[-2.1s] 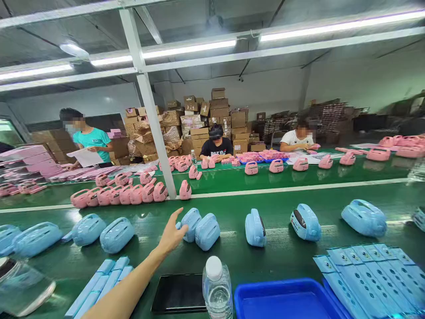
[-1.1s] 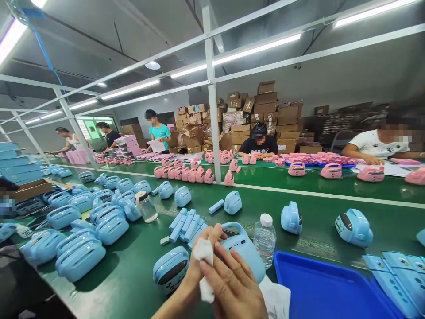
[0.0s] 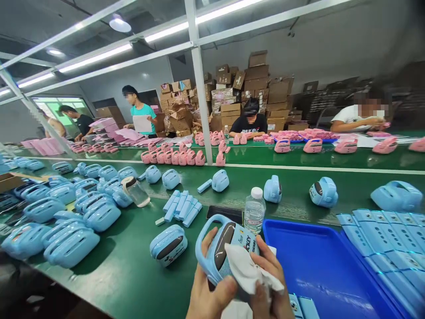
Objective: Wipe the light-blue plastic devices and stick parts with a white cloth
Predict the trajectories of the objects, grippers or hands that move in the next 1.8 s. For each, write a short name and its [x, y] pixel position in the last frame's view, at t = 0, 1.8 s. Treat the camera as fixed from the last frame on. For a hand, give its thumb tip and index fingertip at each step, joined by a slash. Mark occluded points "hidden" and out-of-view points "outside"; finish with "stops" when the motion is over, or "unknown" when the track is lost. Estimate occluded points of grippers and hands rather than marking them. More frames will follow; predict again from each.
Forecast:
white cloth: [251, 271] [233, 289]
left hand: [227, 277]/[215, 233] [242, 285]/[226, 246]
right hand: [254, 275]/[252, 253] [251, 268]/[237, 256]

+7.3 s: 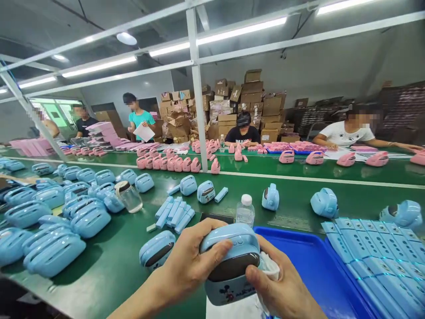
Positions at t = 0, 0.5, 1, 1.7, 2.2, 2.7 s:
light-blue plastic device with handle: [230, 262] [224, 286] [219, 276] [221, 278] [227, 285] [222, 292]
white cloth: [268, 269] [265, 300] [262, 277] [227, 283] [254, 266] [254, 288]
left hand: [228, 242]/[231, 234] outside/[224, 259] [227, 288]/[220, 254] [238, 303]/[222, 261] [237, 308]/[223, 257] [229, 318]/[221, 266]
right hand: [251, 266]/[234, 232] [244, 309]/[232, 258] [265, 264]/[256, 255] [243, 284]/[235, 275] [249, 299]/[246, 256] [242, 313]/[238, 263]

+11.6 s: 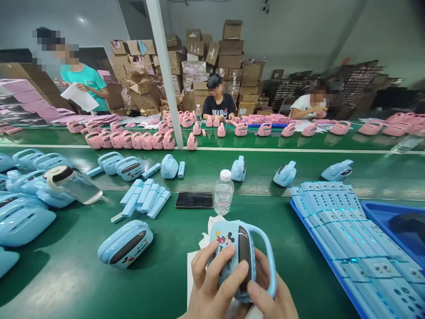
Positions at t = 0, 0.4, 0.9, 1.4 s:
light-blue plastic device with handle: [239, 259] [232, 272] [229, 272] [227, 278]
white cloth: [275, 299] [268, 290] [265, 282] [270, 297]
left hand: [237, 286]/[235, 264] [236, 309]/[225, 243] [233, 304]/[218, 245] [236, 311]/[218, 249]
right hand: [254, 272]/[243, 247] [255, 287]/[238, 243] [244, 289]/[231, 243] [240, 312]/[236, 249]

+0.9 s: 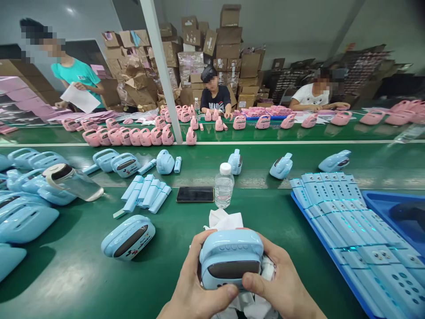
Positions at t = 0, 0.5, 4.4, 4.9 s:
light-blue plastic device with handle: [231, 261] [229, 267] [188, 192] [189, 187]
white cloth: [267, 269] [271, 283] hidden hidden
left hand: [235, 290]/[220, 235] [238, 296]/[220, 239] [184, 213]/[187, 172] [179, 208]/[186, 172]
right hand: [245, 276]/[233, 234] [242, 297]/[238, 239] unknown

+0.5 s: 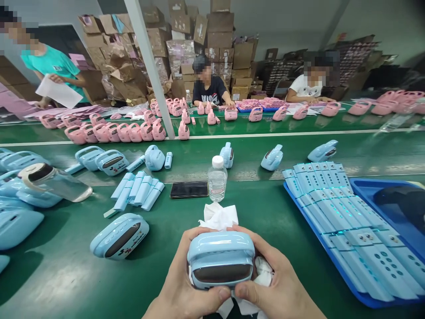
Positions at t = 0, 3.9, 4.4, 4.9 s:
light-blue plastic device with handle: [221, 261] [177, 188] [179, 183] [186, 197]
white cloth: [263, 273] hidden hidden [170, 207]
left hand: [231, 290]/[212, 234] [175, 211]/[175, 167] [169, 205]/[175, 168] [179, 227]/[185, 189]

